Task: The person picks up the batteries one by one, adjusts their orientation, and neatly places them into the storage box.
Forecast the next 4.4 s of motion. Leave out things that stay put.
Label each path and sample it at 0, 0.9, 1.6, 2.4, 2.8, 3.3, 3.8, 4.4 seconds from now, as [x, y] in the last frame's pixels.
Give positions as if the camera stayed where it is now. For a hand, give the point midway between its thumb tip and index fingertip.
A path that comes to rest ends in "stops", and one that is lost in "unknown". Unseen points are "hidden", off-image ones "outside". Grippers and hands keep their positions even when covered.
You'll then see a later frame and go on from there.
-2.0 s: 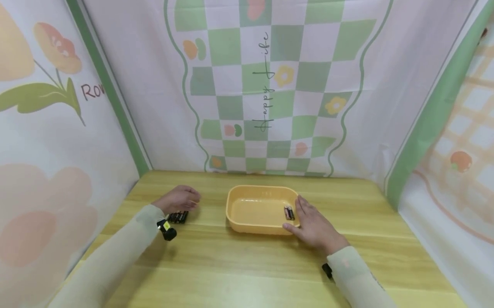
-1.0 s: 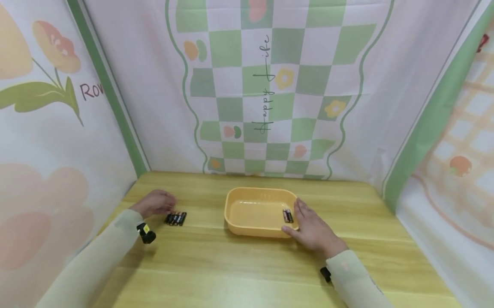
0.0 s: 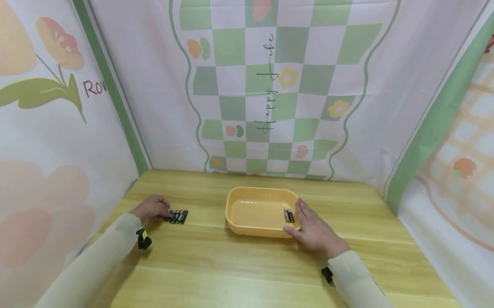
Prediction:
black battery with blue-purple tip: [168, 216] [165, 212] [170, 213] [171, 211] [174, 205] [180, 198] [185, 192] [197, 186]
left hand: [179, 212] [177, 212] [181, 212] [182, 210] [185, 205] [191, 197] [196, 192] [210, 185]

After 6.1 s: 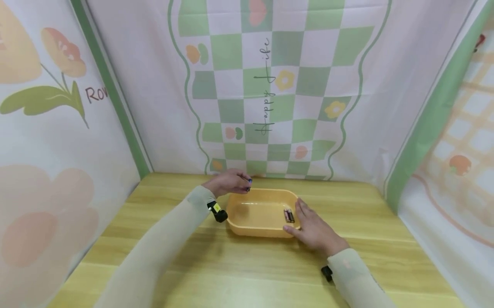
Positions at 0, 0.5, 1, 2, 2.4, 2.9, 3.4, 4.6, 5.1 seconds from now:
black battery with blue-purple tip: [249, 184] [257, 187] [264, 194] [274, 207] [278, 213] [281, 215] stops
left hand: [261, 184] [270, 186] [275, 194] [286, 207] [290, 212] [294, 214] [295, 215] [288, 213] [274, 210]

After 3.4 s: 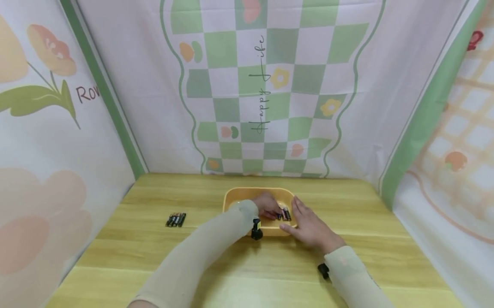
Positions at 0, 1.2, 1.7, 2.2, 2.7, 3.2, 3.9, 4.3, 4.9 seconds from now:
left hand: [292, 213] [284, 211] [271, 208] [258, 205] [243, 201] [230, 201] [210, 203] [203, 205] [190, 209]

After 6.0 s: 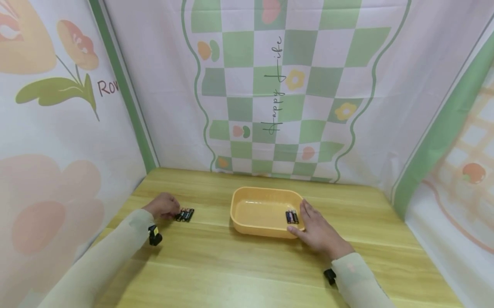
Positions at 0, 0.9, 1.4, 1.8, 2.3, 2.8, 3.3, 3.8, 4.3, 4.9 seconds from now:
black battery with copper tip: [178, 216] [174, 212] [177, 210] [182, 205] [188, 199] [194, 193] [205, 188] [215, 185] [222, 185] [233, 188]
left hand: [189, 210] [184, 212] [190, 206] [195, 199] [200, 193] [207, 189] [218, 184] [227, 181] [234, 182] [245, 184]

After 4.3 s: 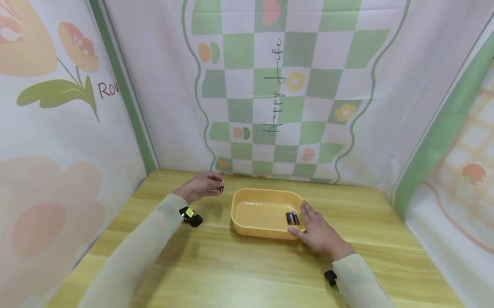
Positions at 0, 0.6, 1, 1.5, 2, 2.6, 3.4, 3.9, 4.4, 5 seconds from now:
black battery with copper tip: [222, 187] [233, 190] [241, 190] [253, 194] [266, 198] [275, 202] [280, 212] [283, 217] [285, 219] [287, 219]
left hand: [234, 183] [246, 185] [254, 186] [266, 190] [278, 194] [287, 198] [293, 209] [295, 215] stops

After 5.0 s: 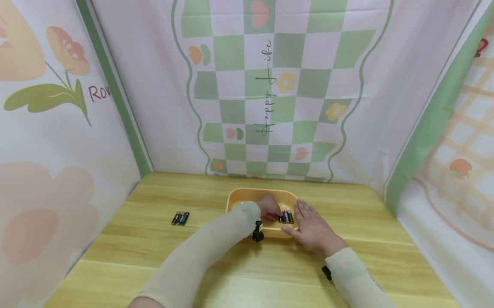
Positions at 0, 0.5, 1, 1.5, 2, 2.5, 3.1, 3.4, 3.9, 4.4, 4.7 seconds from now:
left hand: [291, 215] [291, 216] [289, 213] [279, 203] [253, 203] [230, 204] [201, 208] [190, 209] [181, 210] [183, 213] [181, 214]

